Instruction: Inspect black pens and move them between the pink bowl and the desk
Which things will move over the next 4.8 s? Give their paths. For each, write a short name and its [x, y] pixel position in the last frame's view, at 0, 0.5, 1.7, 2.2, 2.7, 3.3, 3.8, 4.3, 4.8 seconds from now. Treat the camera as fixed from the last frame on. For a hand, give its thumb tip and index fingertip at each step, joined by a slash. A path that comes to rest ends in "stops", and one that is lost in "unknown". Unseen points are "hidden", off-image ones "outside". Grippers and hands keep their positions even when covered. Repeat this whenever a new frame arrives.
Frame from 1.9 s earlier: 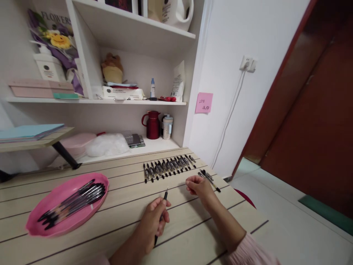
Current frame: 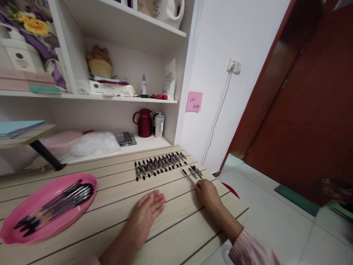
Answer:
black pen: hidden hidden hidden hidden [64, 201] [139, 212] [143, 215] [144, 218] [147, 217]
left hand: [154, 195]/[158, 192] [156, 195]/[159, 194] [156, 196]/[160, 194] [158, 195]/[161, 192] [70, 213]/[70, 213] [151, 201]/[149, 199] [154, 202]/[152, 207] [154, 203]/[151, 207] [156, 201]/[153, 210]
right hand: [198, 187]/[197, 191] [200, 184]/[200, 187] [201, 184]/[201, 184] [190, 195]/[190, 197] [172, 220]/[173, 224] [144, 188]/[144, 195] [146, 185]/[145, 196] [149, 185]/[146, 197] [151, 184]/[147, 192]

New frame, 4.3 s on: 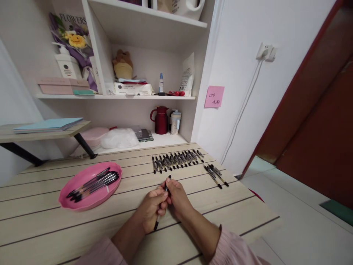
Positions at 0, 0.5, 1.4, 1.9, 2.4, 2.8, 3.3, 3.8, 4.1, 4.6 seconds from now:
clear and black pen cap: [168, 182] [170, 182] [191, 169] [204, 170] [204, 172] [206, 172] hidden hidden hidden hidden
left hand: [171, 194]/[168, 196] [173, 192]/[170, 200] [171, 195]/[173, 197] [171, 195]/[174, 199] [172, 196]/[175, 199] [172, 196]/[175, 200] [173, 195]/[175, 199] [169, 192]/[170, 196] stops
right hand: [167, 177]/[164, 188] [168, 176]/[164, 184] [188, 169]/[191, 171] [207, 175]/[208, 175] [209, 176]/[211, 177] [210, 176]/[213, 177] [179, 177]/[183, 184] [168, 178]/[170, 184] [168, 178]/[169, 184] [168, 179]/[169, 188]

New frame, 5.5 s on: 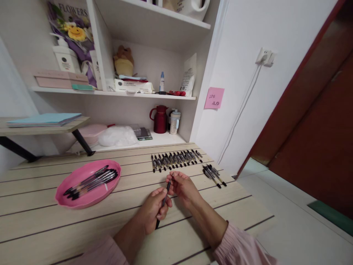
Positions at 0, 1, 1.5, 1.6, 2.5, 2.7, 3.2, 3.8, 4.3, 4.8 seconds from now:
black pen: [163, 203] [164, 204] [165, 203] [164, 204] [168, 198] [182, 185] [208, 177] stops
left hand: [169, 190]/[171, 194] [170, 190]/[173, 194] [171, 190]/[173, 194] [171, 190]/[173, 194] [169, 189]/[166, 187] [167, 188]/[169, 185] [170, 190]/[172, 189] [171, 190]/[173, 190] stops
right hand: [173, 173]/[172, 174] [217, 188]/[213, 189] [216, 180]/[214, 181] [215, 180]/[213, 180] [173, 216]/[172, 211] [190, 198]/[188, 196] [215, 186]/[213, 186] [214, 184]/[214, 184] [209, 190]/[209, 192] [215, 193]/[215, 198]

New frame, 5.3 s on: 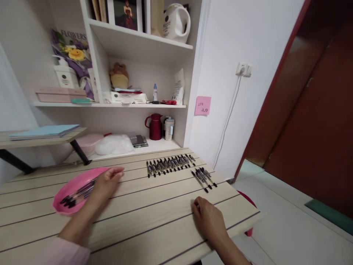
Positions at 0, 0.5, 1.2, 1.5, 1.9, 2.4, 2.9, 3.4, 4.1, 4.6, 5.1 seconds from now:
black pen: hidden [88, 191] [139, 193] [155, 202] [156, 201] [156, 206] stops
clear and black pen cap: hidden hidden [145, 174] [160, 182] [163, 178] [183, 169] [190, 177] [192, 176] [192, 175] hidden hidden
left hand: [127, 176]/[127, 172] [93, 195]/[93, 195] [146, 184]/[143, 187] [163, 192]/[157, 197] [162, 193]/[162, 194] [163, 196]/[166, 194] [163, 197]/[167, 196] [164, 198]/[167, 196] [164, 197]/[167, 197] [166, 197]/[165, 198] [165, 196]/[163, 199]
right hand: [195, 205]/[195, 210] [194, 207]/[196, 214] [170, 188]/[173, 198] [156, 180]/[163, 188] [163, 177]/[161, 183] [182, 171]/[182, 170] [193, 182]/[194, 183] [193, 181]/[197, 183] [193, 179]/[196, 181] [163, 180]/[167, 188] [165, 181]/[166, 189]

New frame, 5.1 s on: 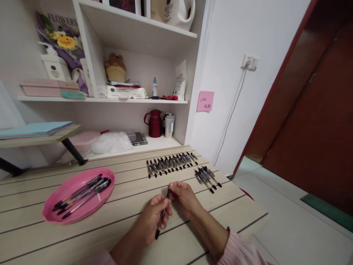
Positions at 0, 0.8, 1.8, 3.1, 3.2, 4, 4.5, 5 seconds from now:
black pen: [163, 213] [162, 213] [162, 213] [162, 212] [162, 212] [163, 212] [165, 207] [193, 186]
left hand: [170, 200]/[168, 203] [168, 198]/[170, 202] [168, 199]/[170, 202] [168, 200]/[170, 203] [168, 200]/[170, 203] [168, 200]/[171, 204] [166, 196]/[165, 195] [163, 193]/[166, 191]
right hand: [170, 183]/[171, 191] [170, 183]/[168, 191] [177, 178]/[175, 180] [200, 201]/[199, 203] [202, 202]/[199, 203] [205, 186]/[205, 188] [177, 215]/[177, 219] [200, 198]/[197, 199]

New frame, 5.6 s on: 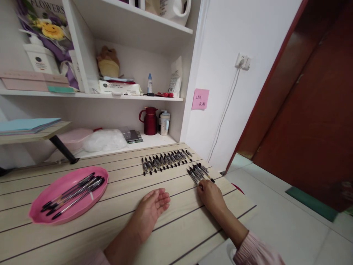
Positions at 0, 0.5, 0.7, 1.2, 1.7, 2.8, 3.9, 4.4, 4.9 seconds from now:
left hand: [159, 192]/[163, 191] [160, 192]/[163, 191] [160, 192]/[163, 191] [160, 192]/[163, 191] [160, 193]/[164, 191] [162, 193]/[164, 192] [126, 180]/[126, 176] unknown
right hand: [200, 187]/[199, 190] [201, 187]/[200, 189] [200, 187]/[200, 188] [200, 185]/[200, 187] [205, 187]/[205, 189] [203, 188]/[204, 189] [179, 221]/[179, 226] [177, 223]/[179, 230] [159, 179]/[160, 188]

